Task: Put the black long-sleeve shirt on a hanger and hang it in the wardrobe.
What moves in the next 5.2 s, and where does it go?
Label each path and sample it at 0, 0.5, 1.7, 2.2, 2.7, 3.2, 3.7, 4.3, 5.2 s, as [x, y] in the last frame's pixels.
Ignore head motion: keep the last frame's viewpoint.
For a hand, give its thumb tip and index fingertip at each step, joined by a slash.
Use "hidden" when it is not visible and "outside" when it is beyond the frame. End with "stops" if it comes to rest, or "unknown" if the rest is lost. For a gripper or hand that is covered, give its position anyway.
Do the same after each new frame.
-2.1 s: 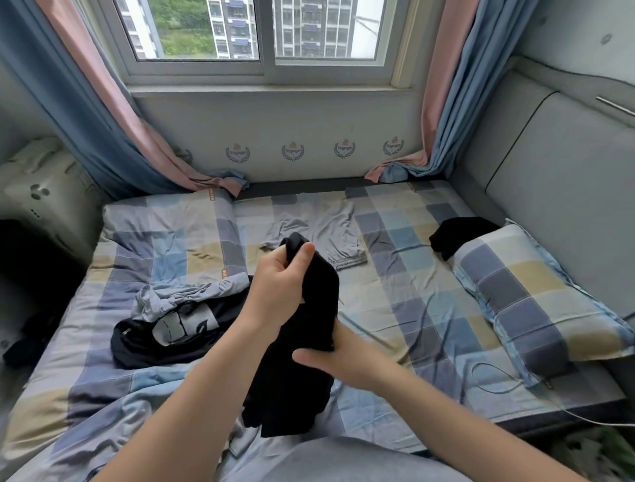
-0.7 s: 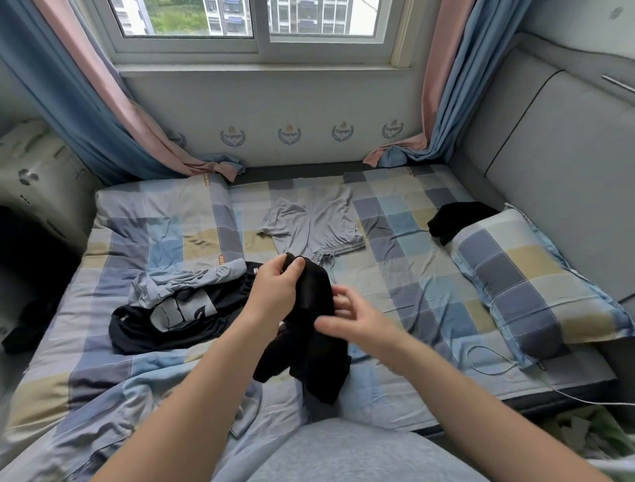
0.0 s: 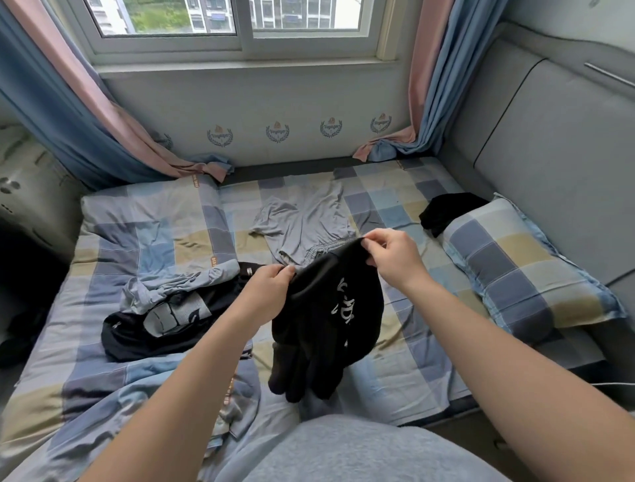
black long-sleeve shirt with white lettering: [325, 318] [318, 321] [352, 301] [333, 315] [341, 322] [347, 324] [287, 358] [364, 323] [417, 388]
left hand: [292, 264]/[297, 284] [292, 250]/[309, 260] [345, 274]/[350, 283] [331, 206]/[338, 209] [346, 309]/[342, 293] [310, 270]/[308, 280] [308, 293]/[325, 291] [338, 329]/[335, 322] [454, 323]/[471, 336]
right hand: [365, 241]/[359, 246] [318, 344]/[314, 324] [404, 220]/[403, 206] [326, 320]/[335, 323] [360, 264]/[353, 267] [392, 275]/[392, 275] [316, 312]/[300, 297] [389, 268]/[392, 259] [481, 407]/[496, 388]

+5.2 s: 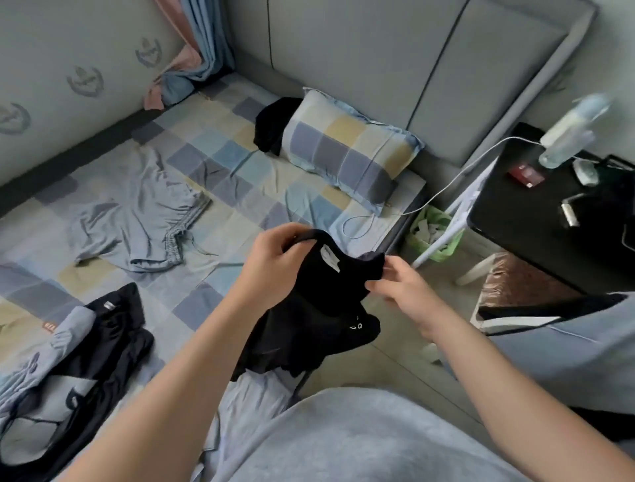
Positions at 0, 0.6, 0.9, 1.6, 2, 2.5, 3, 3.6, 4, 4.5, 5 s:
black long-sleeve shirt with white lettering: [313, 308] [445, 398] outside outside hidden hidden hidden hidden hidden hidden hidden
left hand: [308, 238]/[324, 240] [446, 341]/[464, 350] [529, 426]/[570, 452] outside unknown
right hand: [363, 283]/[366, 262] [514, 396]/[528, 407] outside unknown

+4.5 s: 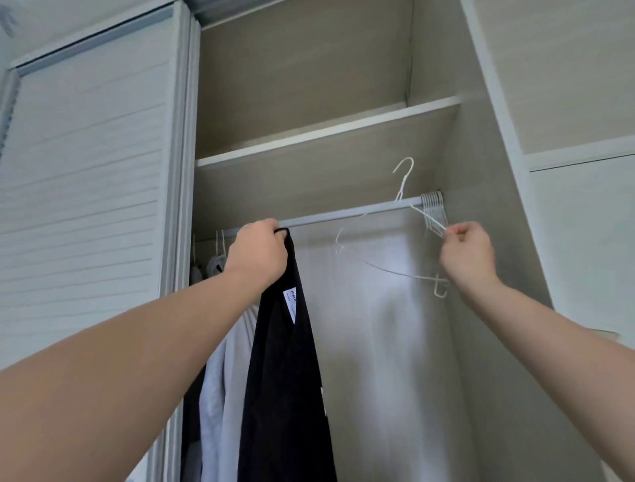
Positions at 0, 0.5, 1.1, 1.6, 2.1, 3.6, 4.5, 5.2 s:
black long-sleeve shirt with white lettering: [286, 378] [241, 393] hidden hidden hidden hidden hidden hidden
white wire hanger: [397, 238] [430, 175] [411, 421] hidden hidden hidden hidden hidden
left hand: [278, 227]/[276, 244] [233, 144]/[231, 171] unknown
right hand: [453, 234]/[447, 231] [458, 226]/[470, 219] [392, 181]/[434, 245] unknown

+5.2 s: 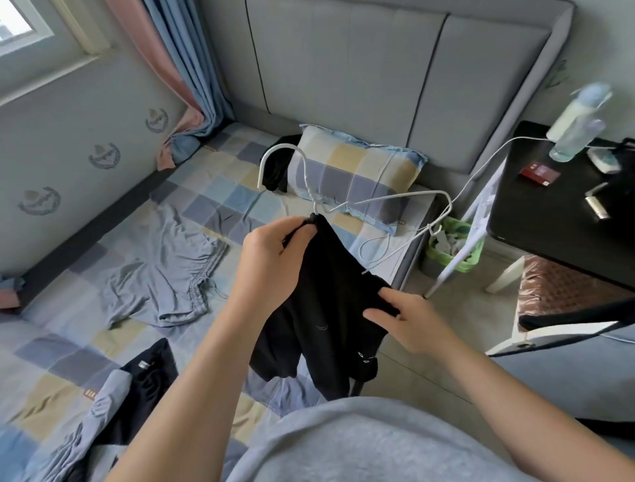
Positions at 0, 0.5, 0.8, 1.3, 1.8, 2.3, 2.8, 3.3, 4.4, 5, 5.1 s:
black long-sleeve shirt with white lettering: [322, 313] [315, 320] [336, 328] [386, 329] [387, 321] [374, 326] [391, 345] [360, 315] [460, 357] outside outside
white wire hanger: [332, 234] [309, 268] [360, 273] [410, 270] [439, 262] [432, 276] [416, 279] [380, 245] [523, 301] outside outside
left hand: [308, 226]/[319, 234] [291, 265]/[287, 286] [347, 277]/[331, 297] [305, 259]/[319, 261] [294, 256]/[297, 246] [274, 245]/[289, 242] [318, 263]/[329, 267] [280, 239]/[288, 238] [406, 254]/[418, 259] outside outside
right hand: [365, 309]/[371, 317] [422, 282]/[417, 285] [368, 267]/[368, 281] [417, 250]/[424, 272] [451, 241]/[453, 264] [445, 261]/[452, 289] [427, 267]/[428, 278] [476, 315]/[465, 310] [620, 392]/[615, 397] outside unknown

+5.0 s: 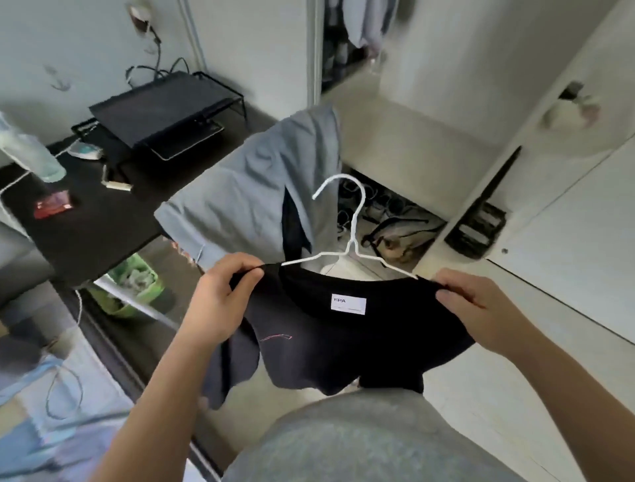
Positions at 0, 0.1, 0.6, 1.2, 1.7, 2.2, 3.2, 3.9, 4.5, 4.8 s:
black long-sleeve shirt with white lettering: [332, 338] [373, 317] [469, 234] [400, 119] outside outside outside outside outside outside
white wire hanger: [349, 263] [399, 243] [496, 127] outside outside outside outside outside outside outside
left hand: [257, 273]/[265, 273] [306, 249]/[317, 246] [411, 210]/[416, 197] [392, 85]/[399, 79] outside outside outside outside outside outside
right hand: [434, 290]/[436, 306] [475, 281]/[470, 288] [526, 198]/[516, 203] [435, 5]/[440, 7] outside outside outside outside outside outside

